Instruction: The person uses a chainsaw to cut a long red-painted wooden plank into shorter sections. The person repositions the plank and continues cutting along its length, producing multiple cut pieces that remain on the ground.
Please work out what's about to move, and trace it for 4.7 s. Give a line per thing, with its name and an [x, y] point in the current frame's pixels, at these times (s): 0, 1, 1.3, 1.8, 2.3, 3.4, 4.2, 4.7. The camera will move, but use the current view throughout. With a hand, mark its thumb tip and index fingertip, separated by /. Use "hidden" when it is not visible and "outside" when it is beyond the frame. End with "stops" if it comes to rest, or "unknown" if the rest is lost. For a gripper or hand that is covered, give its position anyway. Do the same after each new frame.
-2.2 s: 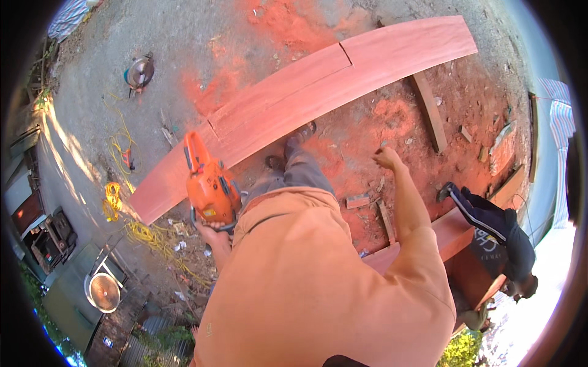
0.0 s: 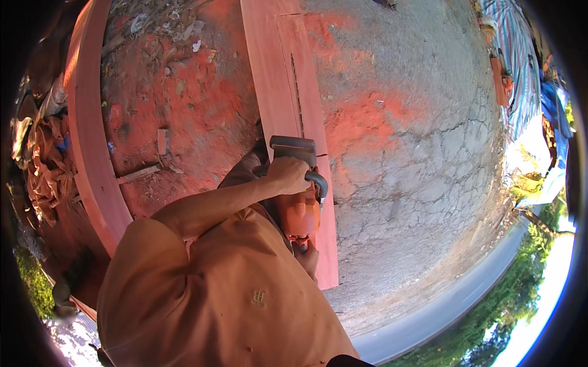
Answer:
orange chainsaw: [298, 204] [300, 162] [296, 142] [301, 172] [304, 222] [300, 227] [303, 229] [311, 222]
left hand: [306, 183]/[300, 177] [304, 135]/[301, 133] [301, 113]/[298, 110] [305, 144]/[302, 141] [309, 198]/[306, 195] [303, 208]/[300, 203] [308, 210]/[304, 204] [315, 200]/[310, 195]
right hand: [295, 240]/[300, 240] [297, 204]/[304, 206] [295, 188]/[304, 192] [297, 213]/[306, 218] [300, 257]/[307, 254] [296, 257]/[302, 256] [298, 263]/[306, 266] [307, 255]/[314, 257]

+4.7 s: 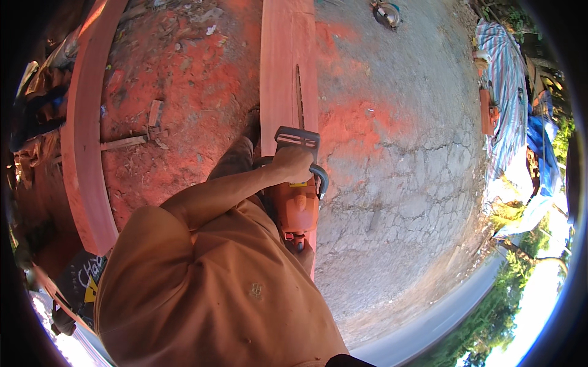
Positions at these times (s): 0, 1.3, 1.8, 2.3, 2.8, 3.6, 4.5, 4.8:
orange chainsaw: [297, 199] [293, 104] [292, 104] [291, 106] [291, 108] stops
left hand: [304, 173]/[299, 168] [300, 75]/[297, 73] [301, 76]/[298, 73] [301, 77]/[297, 74] [299, 81]/[295, 78] [297, 84]/[294, 82] stops
right hand: [287, 239]/[294, 244] [284, 148]/[294, 158] [284, 149]/[293, 158] [284, 150]/[293, 159] [283, 152]/[291, 161] [282, 153]/[290, 162] [280, 150]/[288, 158] [280, 150]/[287, 157]

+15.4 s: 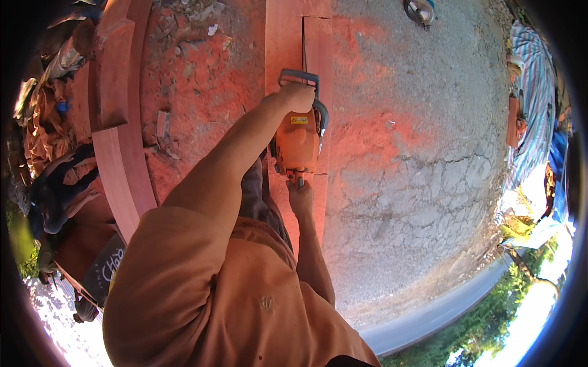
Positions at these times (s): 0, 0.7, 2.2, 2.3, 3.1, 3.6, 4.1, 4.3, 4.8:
orange chainsaw: [298, 138] [297, 135] [301, 133] [301, 133] [302, 128] [303, 126] [303, 124] [303, 125] [304, 119]
left hand: [304, 104]/[301, 104] [306, 103]/[301, 100] [313, 105]/[306, 97] [313, 105]/[306, 97] [314, 105]/[309, 91] [316, 101]/[309, 88] stops

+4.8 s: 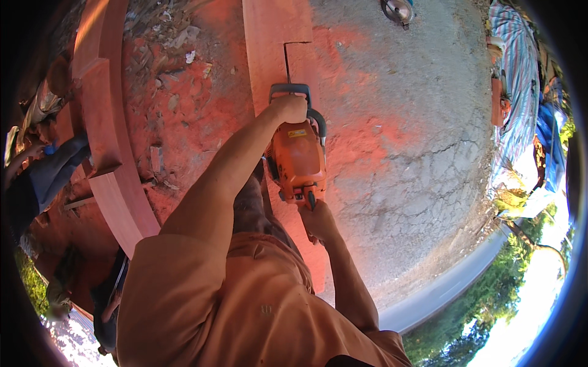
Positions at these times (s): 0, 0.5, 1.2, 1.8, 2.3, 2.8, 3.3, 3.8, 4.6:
orange chainsaw: [298, 150] [300, 142] [309, 191] [309, 246] [306, 259] [300, 271] [307, 254] [304, 221] [303, 218]
left hand: [306, 123]/[295, 115] [305, 115]/[296, 108] [314, 166]/[311, 160] [335, 265]/[325, 253] [329, 279]/[324, 266] [320, 282]/[318, 274] [322, 249]/[317, 243] [311, 201]/[308, 197] [309, 197]/[308, 193]
right hand: [301, 209]/[306, 215] [304, 201]/[307, 213] [308, 242]/[313, 244] [291, 259]/[294, 256] [282, 267]/[286, 264] [277, 282]/[283, 280] [296, 275]/[302, 271] [300, 250]/[307, 253] [300, 249]/[306, 249]

